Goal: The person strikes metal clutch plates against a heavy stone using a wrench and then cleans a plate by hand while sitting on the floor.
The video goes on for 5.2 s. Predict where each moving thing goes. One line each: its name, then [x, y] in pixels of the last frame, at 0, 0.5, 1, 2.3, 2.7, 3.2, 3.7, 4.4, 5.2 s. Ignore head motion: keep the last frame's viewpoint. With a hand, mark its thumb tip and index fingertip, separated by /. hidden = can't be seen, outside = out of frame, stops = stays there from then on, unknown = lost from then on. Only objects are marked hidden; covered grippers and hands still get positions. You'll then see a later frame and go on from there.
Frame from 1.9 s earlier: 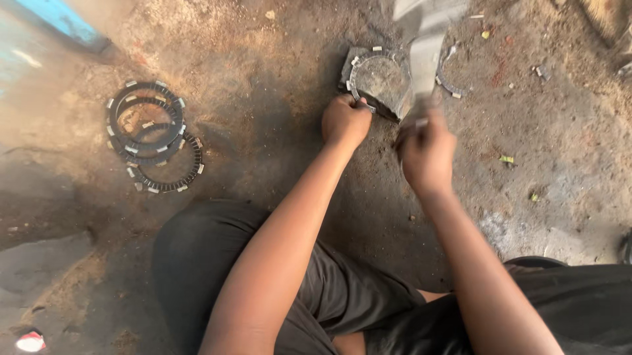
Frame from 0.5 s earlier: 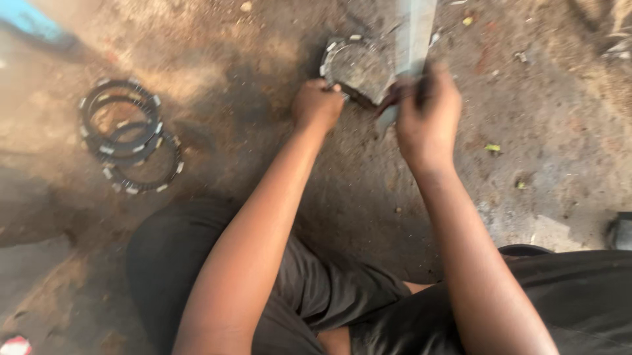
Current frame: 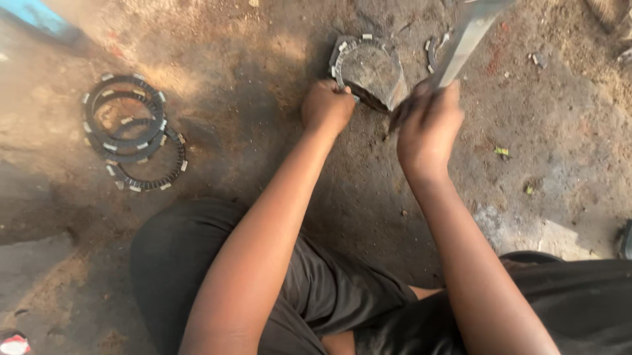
large steel open-end wrench: [456, 57] [373, 77] [371, 72] [434, 41] [432, 42] [388, 68] [387, 80] [381, 89] [392, 73]
broken clutch plate arc: [339, 57] [333, 61] [333, 59] [333, 59] [335, 63] [338, 66] [336, 67] [339, 77] [342, 69]
right hand: [429, 78]/[424, 84] [389, 111]/[392, 112] [383, 115]/[382, 119] [414, 76]/[416, 79] [413, 77]/[417, 78] [406, 85]/[408, 84] [403, 104]/[408, 101] [390, 105]/[397, 108] [400, 98]/[408, 104]

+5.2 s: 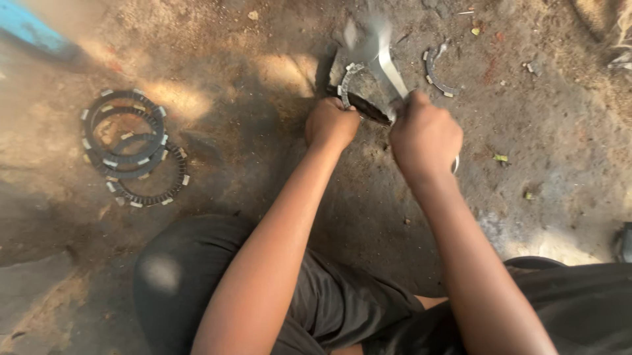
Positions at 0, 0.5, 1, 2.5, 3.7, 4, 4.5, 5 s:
large steel open-end wrench: [397, 85] [434, 55] [384, 104] [395, 102] [408, 83] [406, 82] [402, 85] [413, 81]
broken clutch plate arc: [346, 79] [344, 77] [342, 91] [340, 90] [336, 85] [335, 77] [336, 85] [340, 81]
left hand: [354, 109]/[347, 117] [352, 109]/[347, 117] [354, 118]/[346, 122] [341, 114]/[340, 116] [341, 110]/[336, 110] [337, 108]/[331, 108] [337, 111]/[335, 110] [345, 100]/[339, 108]
right hand: [404, 110]/[412, 115] [418, 82]/[423, 94] [396, 114]/[406, 118] [401, 116]/[410, 121] [405, 100]/[414, 108] [406, 97]/[417, 108] [402, 101]/[413, 110] [407, 98]/[416, 109]

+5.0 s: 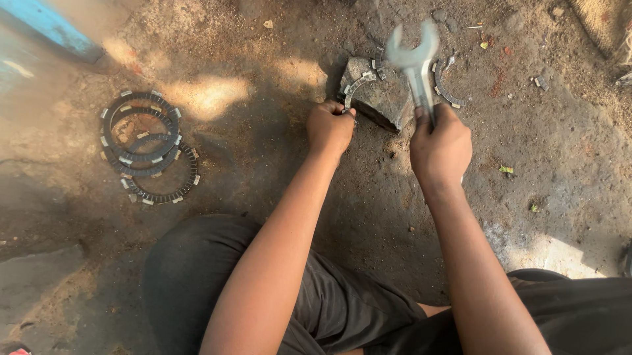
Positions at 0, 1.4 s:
large steel open-end wrench: [423, 94] [398, 95]
right hand: [416, 109]/[424, 120] [397, 117]/[405, 117]

